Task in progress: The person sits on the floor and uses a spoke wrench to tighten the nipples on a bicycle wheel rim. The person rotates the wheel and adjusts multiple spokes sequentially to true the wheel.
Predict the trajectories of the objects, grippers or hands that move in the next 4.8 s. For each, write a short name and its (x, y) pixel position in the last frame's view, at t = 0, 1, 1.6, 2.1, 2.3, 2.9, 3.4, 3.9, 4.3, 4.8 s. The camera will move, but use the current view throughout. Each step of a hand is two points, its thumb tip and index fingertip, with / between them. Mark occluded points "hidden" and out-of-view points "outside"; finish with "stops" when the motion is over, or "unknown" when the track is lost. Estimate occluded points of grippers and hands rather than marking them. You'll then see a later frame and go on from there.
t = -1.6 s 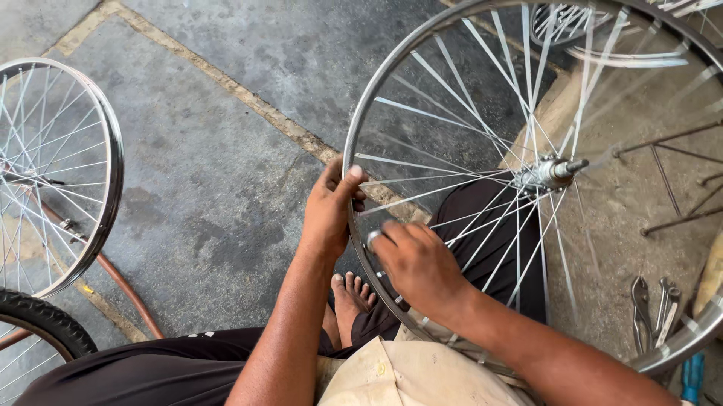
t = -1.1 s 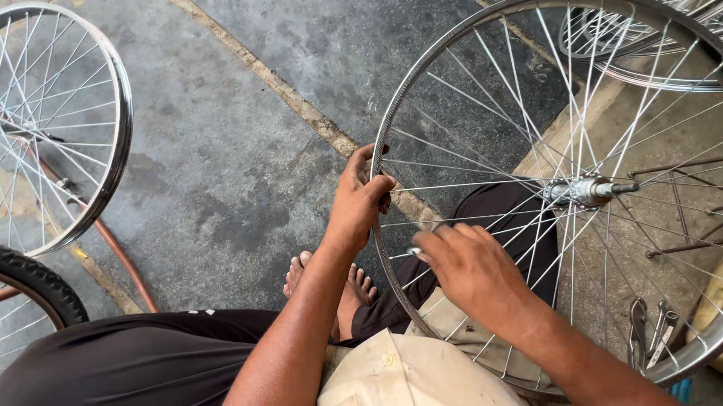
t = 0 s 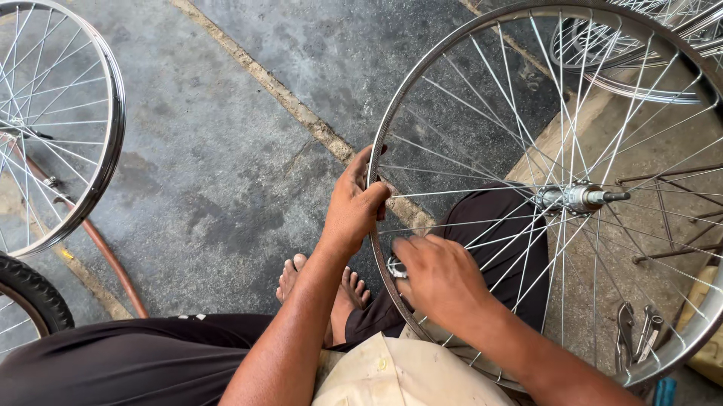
small round metal spoke wrench: (396, 267) (399, 263) (402, 266) (405, 269) (401, 269) (400, 263) (399, 265) (427, 258) (409, 291) (413, 294)
right hand: (400, 285)/(401, 250) (404, 287)/(409, 262) (405, 277)/(411, 241) (404, 276)/(407, 239) (403, 287)/(408, 251) (403, 292)/(409, 257) (402, 288)/(405, 245) (425, 280)/(431, 261) (428, 292)/(411, 273) (421, 304)/(414, 280)

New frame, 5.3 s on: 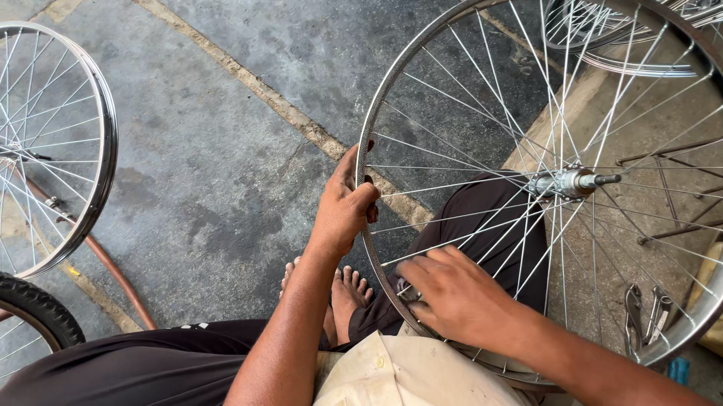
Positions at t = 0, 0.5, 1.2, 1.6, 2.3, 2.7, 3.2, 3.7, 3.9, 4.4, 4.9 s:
small round metal spoke wrench: (408, 290) (381, 218) (378, 249) (384, 257) (387, 257) (385, 255) (389, 255) (385, 255) (380, 255) (389, 236) (397, 279)
left hand: (371, 192)/(361, 143) (377, 172)/(367, 140) (372, 177)/(362, 138) (371, 181)/(364, 140) stops
right hand: (414, 310)/(404, 270) (384, 227)/(384, 209) (384, 255)/(381, 239) (396, 264)/(386, 238) (392, 268)/(386, 228) (389, 272)/(391, 236) (395, 264)/(392, 229) (395, 262)/(387, 227) (386, 273)/(381, 238) (396, 243)/(394, 222) (398, 280)/(396, 264)

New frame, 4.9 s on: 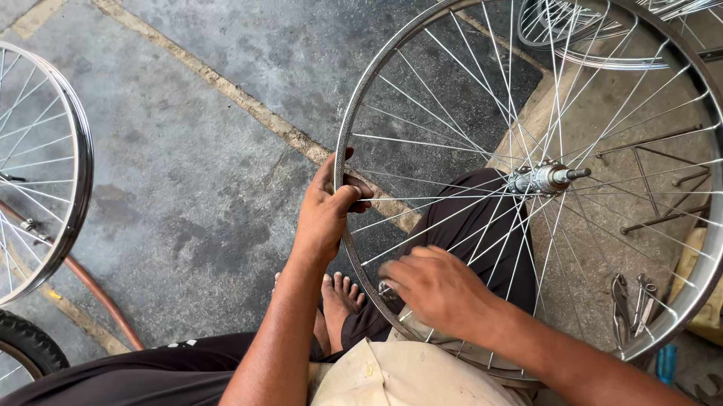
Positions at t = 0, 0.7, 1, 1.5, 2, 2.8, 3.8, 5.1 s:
small round metal spoke wrench: (387, 286) (392, 292) (394, 286) (395, 287) (395, 289) (394, 283) (421, 299) (410, 311)
right hand: (388, 288)/(386, 271) (399, 306)/(390, 265) (404, 309)/(397, 279) (400, 299)/(398, 265) (397, 299)/(393, 258) (404, 310)/(399, 276) (450, 311)/(425, 297) (418, 318)/(415, 302)

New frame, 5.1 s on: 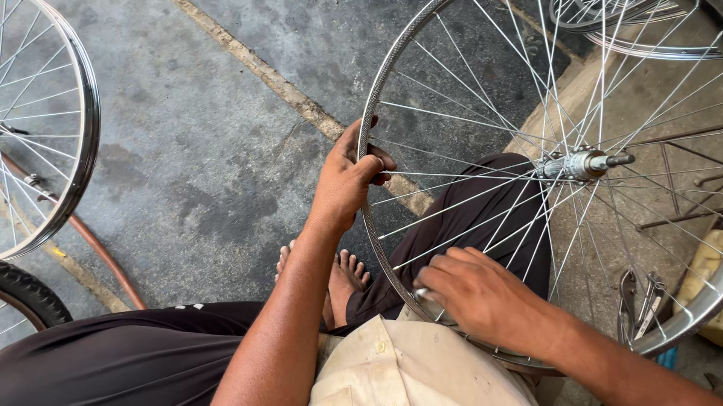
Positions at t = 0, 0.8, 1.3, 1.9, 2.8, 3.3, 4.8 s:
small round metal spoke wrench: (423, 293) (398, 268) (388, 233) (388, 234) (390, 235) (390, 238) (421, 225)
left hand: (373, 164)/(369, 117) (380, 141)/(367, 116) (379, 156)/(371, 114) (378, 153)/(366, 111) (380, 158)/(365, 112) (378, 158)/(366, 112) (375, 161)/(365, 117)
right hand: (431, 300)/(429, 284) (410, 263)/(401, 252) (389, 244)/(390, 207) (391, 247)/(397, 221) (403, 228)/(398, 212) (399, 233)/(394, 206) (424, 243)/(424, 227)

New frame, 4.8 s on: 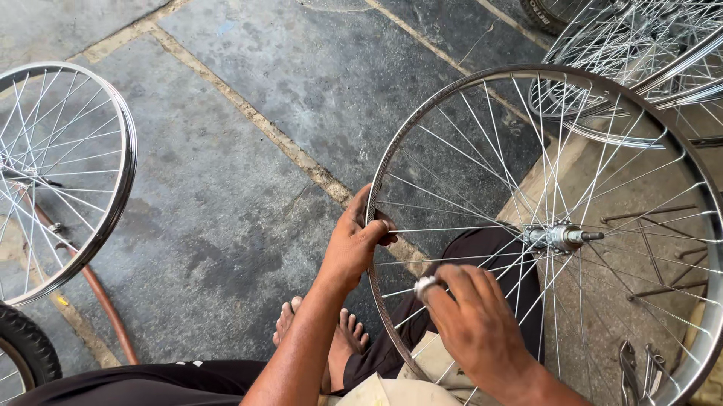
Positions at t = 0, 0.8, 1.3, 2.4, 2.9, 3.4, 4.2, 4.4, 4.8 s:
small round metal spoke wrench: (425, 286) (403, 320) (399, 324) (426, 276) (393, 298) (396, 302) stops
right hand: (428, 304)/(428, 288) (414, 338)/(405, 306) (413, 320)/(408, 311) (431, 294)/(417, 276) (403, 317)/(402, 298) (401, 314)/(399, 274) (401, 321)/(399, 294) (401, 314)/(400, 288) (410, 302)/(401, 279)

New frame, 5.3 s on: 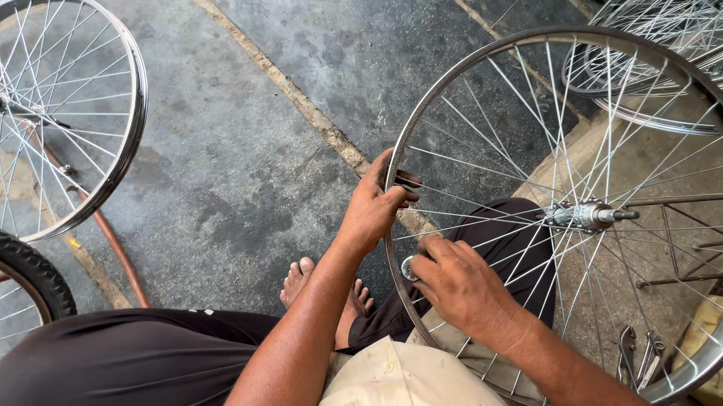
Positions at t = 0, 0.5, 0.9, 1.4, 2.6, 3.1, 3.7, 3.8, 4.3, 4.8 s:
spoked metal bicycle wheel: (574, 217) (577, 213) (583, 208) (581, 209) (583, 207) (583, 212) (585, 213) (587, 210) (580, 206) (530, 208)
small round metal spoke wrench: (411, 267) (436, 291) (428, 291) (427, 299) (426, 293) (431, 296) (419, 303) (420, 300) (413, 294) hidden
left hand: (402, 191)/(396, 147) (398, 191)/(394, 144) (400, 187)/(394, 143) (398, 191)/(397, 145) (398, 192)/(394, 146) (398, 197)/(397, 148) (400, 196)/(398, 146) (400, 194)/(397, 145) (400, 187)/(392, 142) (385, 186)/(382, 155)
right hand: (417, 288)/(419, 270) (449, 300)/(442, 284) (436, 317)/(435, 296) (428, 309)/(431, 275) (432, 319)/(434, 295) (436, 314)/(439, 274) (430, 297)/(422, 277) (434, 317)/(427, 290) (431, 294)/(424, 282) (395, 263)/(401, 248)

